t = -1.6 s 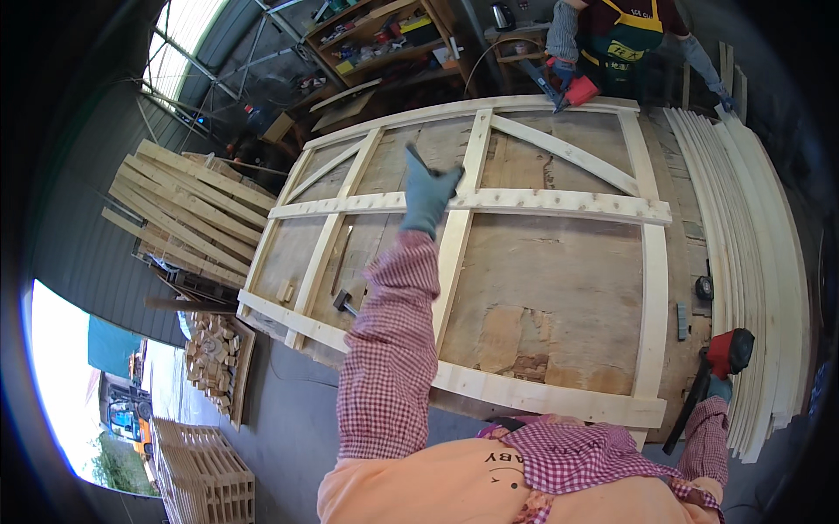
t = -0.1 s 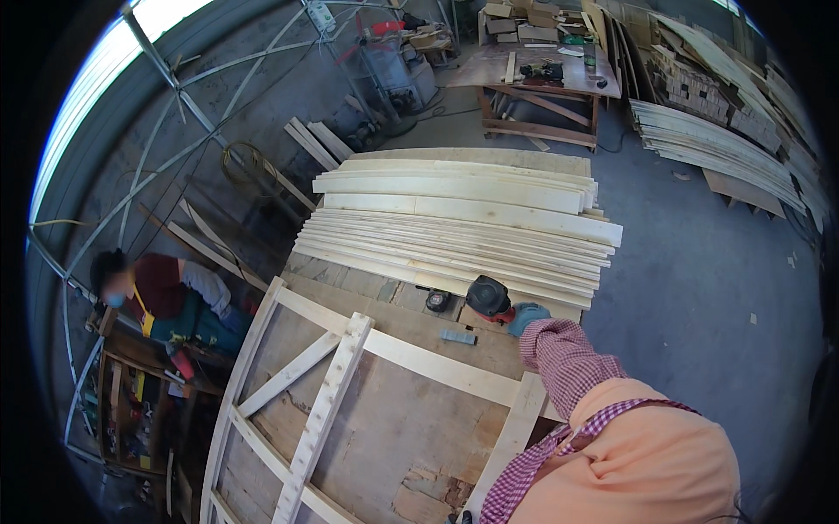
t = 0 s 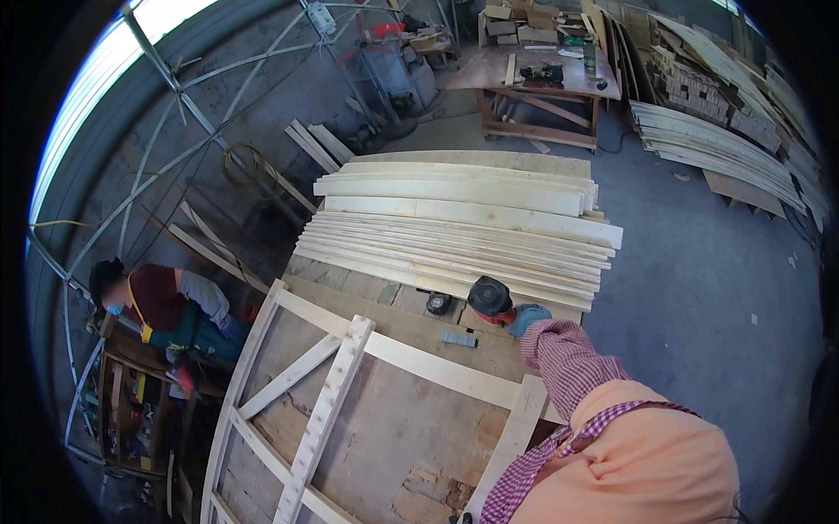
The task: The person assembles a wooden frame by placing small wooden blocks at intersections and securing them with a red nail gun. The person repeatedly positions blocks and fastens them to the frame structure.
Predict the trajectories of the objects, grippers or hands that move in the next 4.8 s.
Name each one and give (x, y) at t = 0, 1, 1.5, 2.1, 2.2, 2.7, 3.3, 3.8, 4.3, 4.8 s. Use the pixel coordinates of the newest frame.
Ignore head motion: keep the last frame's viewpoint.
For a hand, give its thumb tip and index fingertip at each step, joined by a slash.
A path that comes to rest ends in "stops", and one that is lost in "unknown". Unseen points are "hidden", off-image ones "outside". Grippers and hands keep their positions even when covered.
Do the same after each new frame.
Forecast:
red nail gun: (493, 304) (493, 301) (490, 303) (491, 304) (493, 300) (496, 296) (497, 296) (482, 303) (510, 286) (507, 284)
left hand: (466, 496)/(447, 496) (463, 492)/(445, 492) (463, 493)/(445, 493) (464, 496)/(446, 495) (465, 496)/(447, 495) (465, 500)/(447, 499) (469, 512)/(451, 511) (470, 519)/(455, 523) (479, 504)/(459, 508) (477, 503)/(456, 507)
right hand: (511, 326)/(514, 317) (507, 325)/(514, 315) (506, 327)/(512, 316) (506, 328)/(510, 316) (508, 324)/(511, 314) (510, 316)/(515, 312) (512, 317)/(518, 310) (501, 317)/(509, 313) (519, 284)/(527, 279) (519, 283)/(531, 279)

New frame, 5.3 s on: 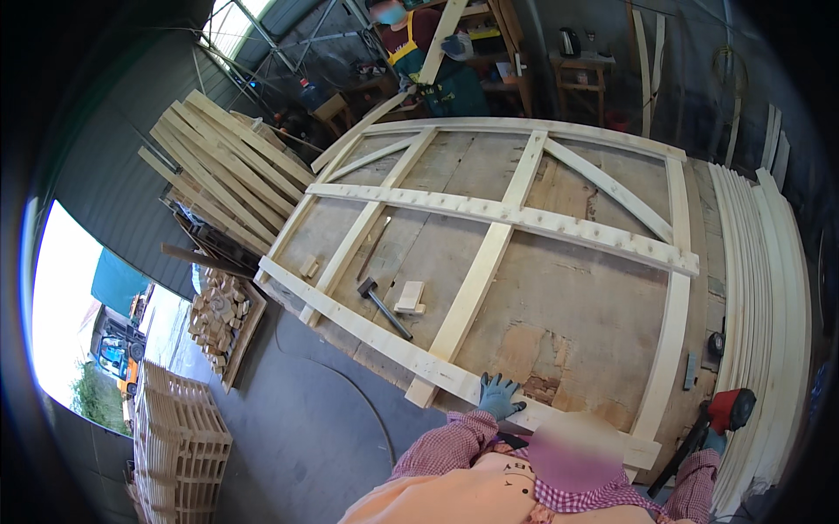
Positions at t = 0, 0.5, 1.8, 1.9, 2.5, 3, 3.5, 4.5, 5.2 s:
red nail gun: (725, 414) (727, 417) (710, 420) (708, 418) (710, 405) (698, 412) stops
wooden plank with angled ends: (443, 37) (443, 37) (443, 37) (443, 37) (443, 37) (443, 37) (562, 151) (510, 327) (534, 347)
left hand: (522, 406)/(515, 384) (522, 407)/(516, 385) (521, 410)/(513, 388) (523, 410)/(516, 387) (522, 393)/(514, 373) (514, 382)/(509, 368) (512, 383)/(510, 368) (450, 259)/(485, 268) (482, 308)/(496, 306)
right hand: (717, 422)/(712, 432) (718, 425)/(720, 435) (709, 432)/(719, 432) (704, 435)/(715, 433) (697, 402)/(716, 383) (658, 298)/(671, 261) (657, 280)/(648, 254) (629, 501)/(633, 473) (657, 493)/(659, 473)

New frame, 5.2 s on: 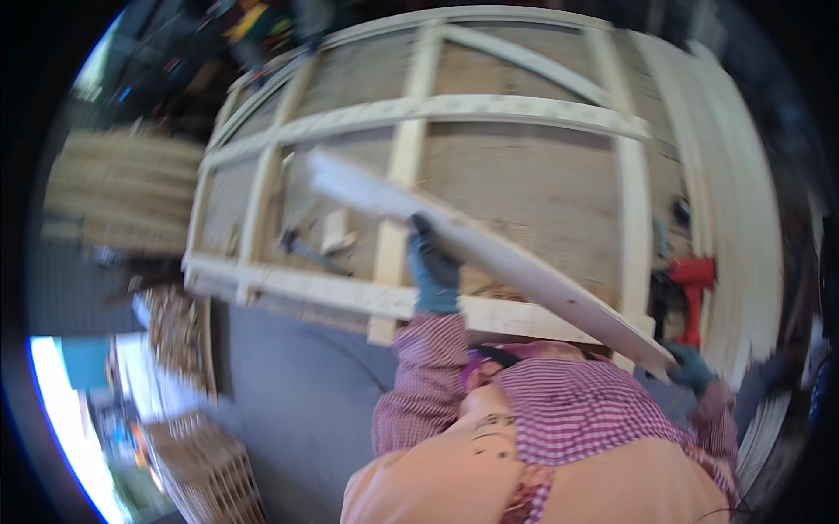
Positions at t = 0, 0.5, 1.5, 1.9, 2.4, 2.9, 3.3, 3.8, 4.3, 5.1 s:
wooden plank with angled ends: (492, 253) (498, 249) (463, 282) (469, 275) (403, 333) (352, 347) (340, 316) (340, 275) (254, 258) (379, 294)
left hand: (414, 223)/(429, 214) (496, 257)/(504, 246) (470, 287)/(496, 282) (463, 286)/(499, 274) (463, 309)/(462, 303) (425, 315)/(397, 317) (463, 308)/(445, 292) (463, 308)/(448, 295) (481, 283)/(475, 289) (471, 298)/(458, 284)
right hand: (667, 371)/(661, 349) (540, 278)/(549, 266) (512, 322)/(506, 296) (512, 310)/(509, 284) (488, 314)/(487, 296) (470, 310)/(466, 294) (481, 297)/(481, 283) (487, 297)/(488, 284) (529, 293)/(548, 284) (533, 307)/(544, 292)

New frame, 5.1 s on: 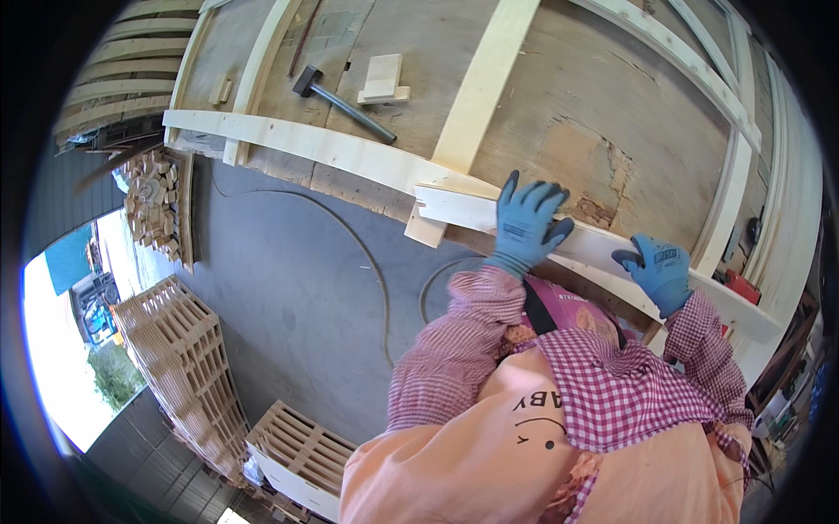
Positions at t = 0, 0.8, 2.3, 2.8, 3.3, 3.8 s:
wooden plank with angled ends: (590, 246) (618, 218) (588, 245) (590, 248) (587, 246) (585, 243)
left hand: (567, 223)/(558, 199) (495, 206)/(478, 191) (542, 232)/(533, 212) (531, 238)/(522, 219) stops
right hand: (625, 260)/(639, 248) (670, 245)/(686, 224) (611, 272)/(624, 252) (598, 270)/(608, 246) (574, 258)/(572, 239) (573, 253)/(573, 235)

